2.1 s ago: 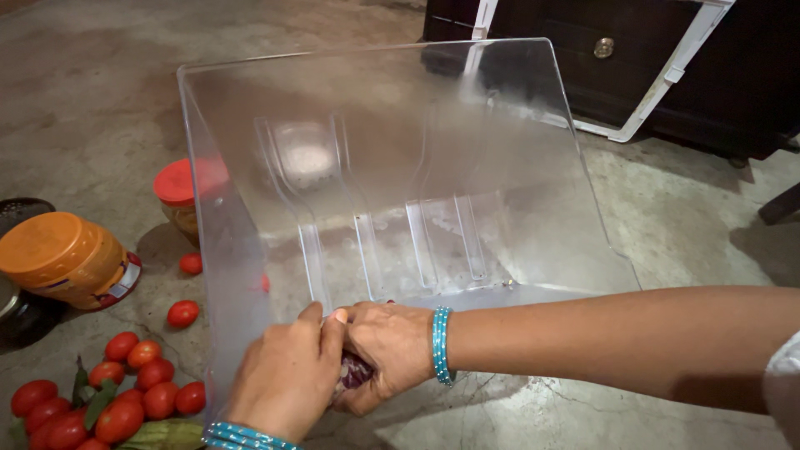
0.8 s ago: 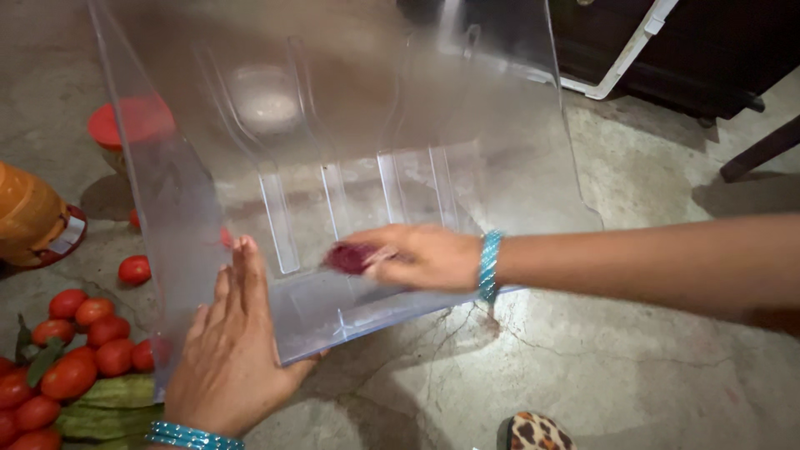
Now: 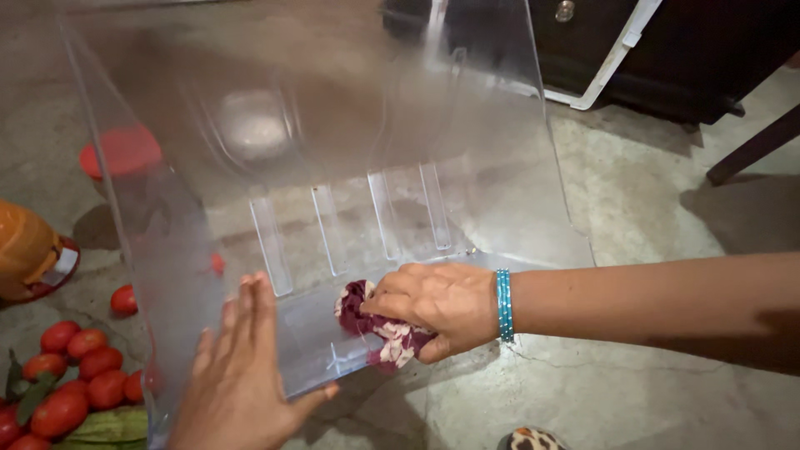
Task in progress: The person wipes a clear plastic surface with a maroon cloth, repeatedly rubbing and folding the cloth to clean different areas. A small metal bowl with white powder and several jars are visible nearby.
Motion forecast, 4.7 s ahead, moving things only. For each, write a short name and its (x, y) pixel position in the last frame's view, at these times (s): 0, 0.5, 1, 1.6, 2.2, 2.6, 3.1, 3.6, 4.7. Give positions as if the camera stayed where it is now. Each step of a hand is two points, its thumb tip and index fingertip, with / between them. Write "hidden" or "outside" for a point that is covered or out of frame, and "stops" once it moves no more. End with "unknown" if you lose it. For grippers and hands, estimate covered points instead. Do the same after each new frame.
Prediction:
maroon patterned cloth: (378, 325) (346, 284) (346, 280) (346, 277) (346, 284) (343, 276) (327, 229) (315, 223) (332, 200)
clear plastic fridge drawer: (335, 194) (326, 191) (330, 192) (336, 191) (335, 197) (324, 193) (318, 189) (327, 183) (327, 182)
left hand: (330, 384)/(259, 269) (349, 377)/(280, 234) (346, 382)/(279, 241) (356, 391)/(301, 256) (298, 283)/(281, 221) (295, 261)/(289, 199) (267, 259)/(268, 204) (287, 265)/(278, 193) (298, 262)/(300, 206)
right hand: (428, 356)/(368, 304) (362, 291)/(351, 279) (307, 328)/(300, 318) (369, 290)/(341, 283) (369, 299)/(335, 296) (363, 295)/(332, 288) (337, 215)/(319, 215) (361, 245)/(311, 221) (346, 244)/(312, 203)

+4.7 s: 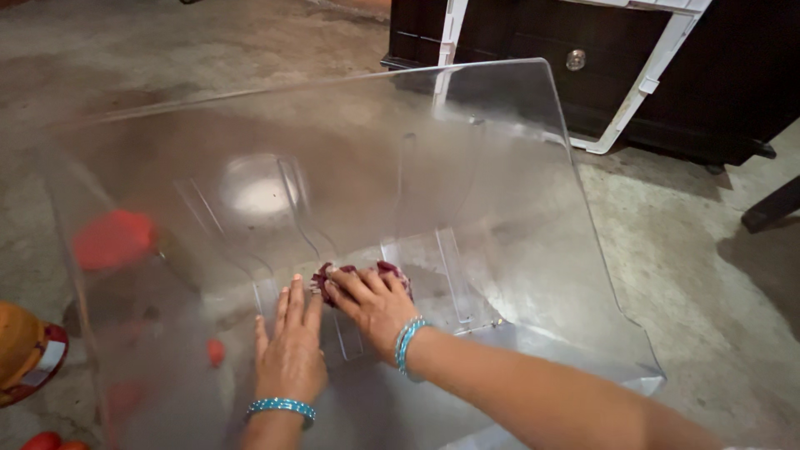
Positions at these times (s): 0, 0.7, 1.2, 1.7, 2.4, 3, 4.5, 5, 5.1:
maroon patterned cloth: (350, 279) (357, 300) (321, 283) (359, 347) (346, 344) (401, 326) (374, 328) (419, 305) (419, 326)
left hand: (316, 351)/(316, 288) (310, 325)/(308, 263) (298, 336)/(295, 265) (310, 335)/(305, 264) (312, 333)/(310, 268) (316, 335)/(313, 272) (311, 327)/(315, 268) stops
right hand: (367, 325)/(329, 285) (370, 336)/(330, 310) (339, 288)/(305, 266) (379, 353)/(342, 350) (379, 354)/(336, 350) (375, 377)/(346, 382) (387, 329)/(375, 323) (406, 260)/(404, 267) (381, 281)/(384, 281)

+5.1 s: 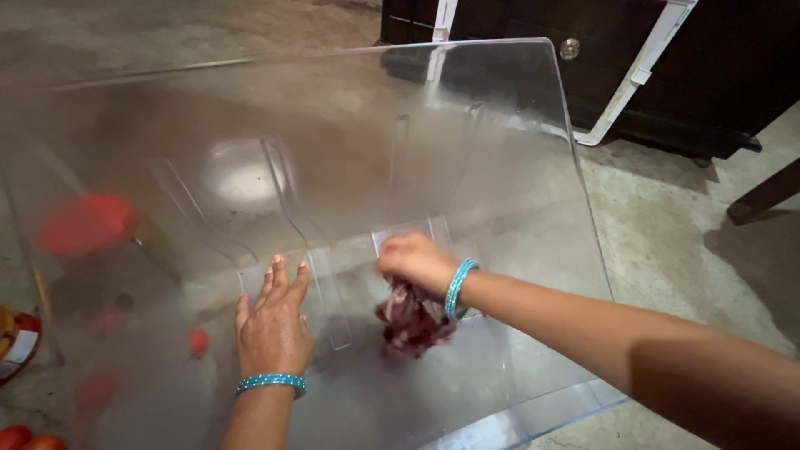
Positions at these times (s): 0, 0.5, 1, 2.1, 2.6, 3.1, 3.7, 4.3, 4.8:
maroon patterned cloth: (412, 319) (396, 307) (416, 309) (405, 321) (403, 321) (413, 274) (395, 283) (394, 242) (394, 303)
left hand: (301, 320)/(304, 260) (297, 312)/(304, 260) (303, 320)/(308, 258) (297, 312)/(300, 258) (341, 319)/(361, 258) (335, 321)/(360, 259) stops
right hand: (374, 273)/(378, 273) (362, 363)/(322, 377) (405, 342)/(374, 351) (431, 336)/(394, 345) (420, 337)/(389, 344) (410, 263)/(388, 250) (422, 324)/(377, 300) (401, 286)/(365, 241) (423, 331)/(380, 308)

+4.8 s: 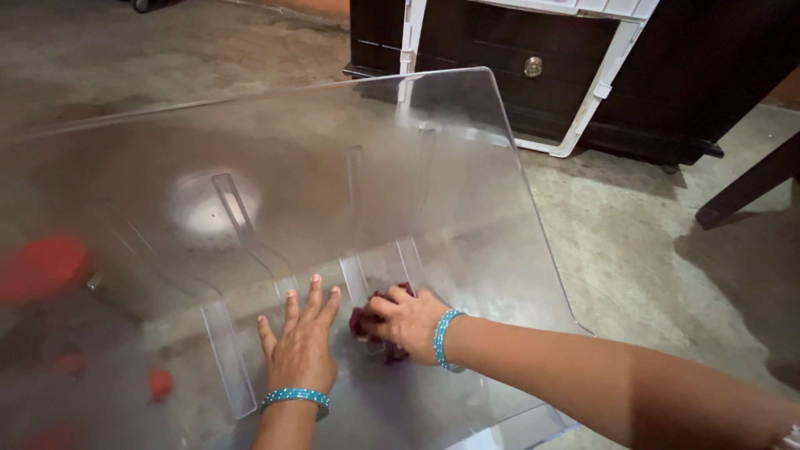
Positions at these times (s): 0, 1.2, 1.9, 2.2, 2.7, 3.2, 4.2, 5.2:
maroon patterned cloth: (372, 325) (377, 347) (386, 337) (390, 344) (405, 347) (380, 252) (360, 248) (407, 257)
left hand: (309, 349)/(336, 286) (311, 352)/(341, 283) (336, 348)/(335, 285) (351, 326)/(351, 263) (352, 321)/(368, 260) (356, 313)/(356, 275) (353, 312)/(327, 261) (378, 332)/(364, 259)
right hand: (404, 352)/(359, 331) (403, 362)/(373, 372) (412, 356)/(368, 345) (416, 362)/(378, 362) (429, 359)/(409, 360) (389, 305)/(358, 255) (386, 295)/(345, 257) (423, 289)/(398, 253)

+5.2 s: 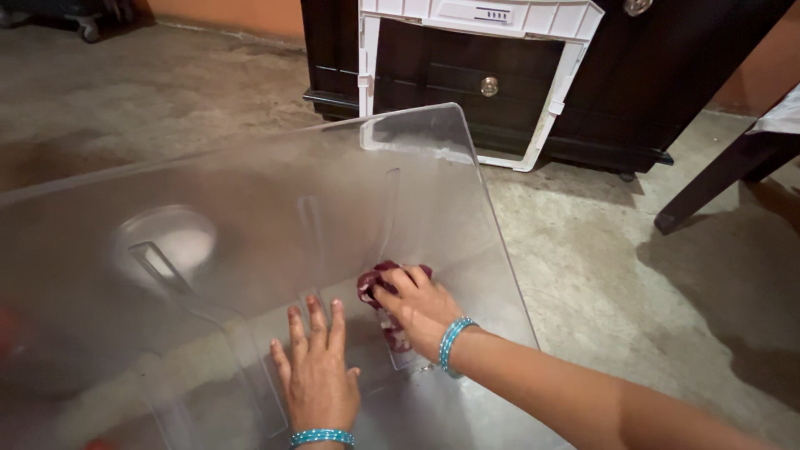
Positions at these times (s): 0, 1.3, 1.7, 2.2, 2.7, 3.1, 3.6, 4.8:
maroon patterned cloth: (381, 290) (415, 328) (381, 385) (411, 366) (422, 349) (422, 359) (421, 371) (476, 353)
clear plastic fridge drawer: (256, 306) (261, 313) (263, 314) (263, 313) (273, 302) (273, 302) (267, 310) (276, 308)
left hand: (356, 374)/(336, 297) (351, 367)/(338, 298) (341, 362)/(340, 298) (328, 364)/(340, 300) (345, 361)/(342, 296) (350, 359)/(343, 295) (346, 356)/(341, 296) (343, 358)/(347, 296)
right hand: (400, 323)/(371, 288) (430, 375)/(434, 333) (411, 395)/(390, 395) (434, 380)/(429, 369) (432, 371)/(438, 357) (432, 370)/(438, 358) (410, 368)/(419, 371) (403, 381)/(426, 349)

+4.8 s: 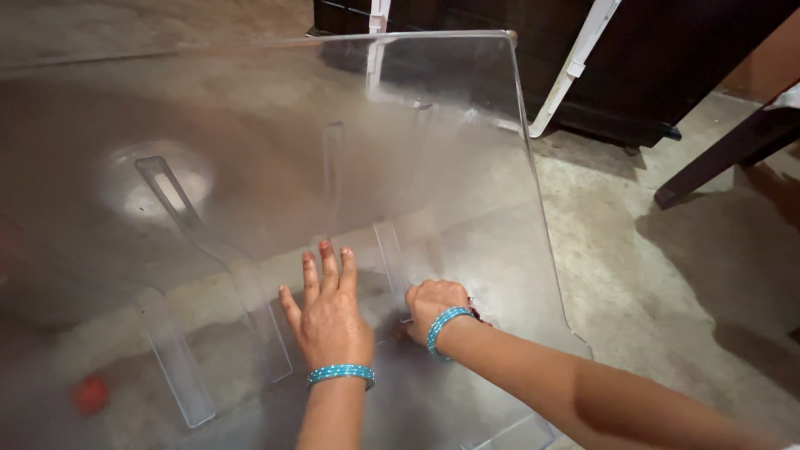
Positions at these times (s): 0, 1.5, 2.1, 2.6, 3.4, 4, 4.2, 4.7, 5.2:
maroon patterned cloth: (470, 312) (415, 304) (516, 267) (654, 238) (653, 268) (440, 323) (427, 330) (396, 321) (369, 348)
clear plastic fridge drawer: (269, 256) (270, 254) (314, 256) (361, 257) (351, 243) (298, 254) (288, 252) (258, 253) (256, 257)
left hand: (338, 310)/(344, 248) (344, 293)/(338, 251) (397, 304)/(393, 260) (489, 319)/(471, 233) (461, 299)/(434, 227) (362, 281)/(350, 242) (356, 286)/(346, 246) (349, 294)/(347, 247) (339, 293)/(345, 251)
right hand: (396, 336)/(420, 306) (381, 279)/(391, 265) (479, 215)/(494, 200) (638, 173)/(658, 167) (635, 169)/(636, 148) (421, 280)/(404, 264) (430, 302)/(409, 275) (406, 323)/(395, 305) (368, 371)/(354, 341)

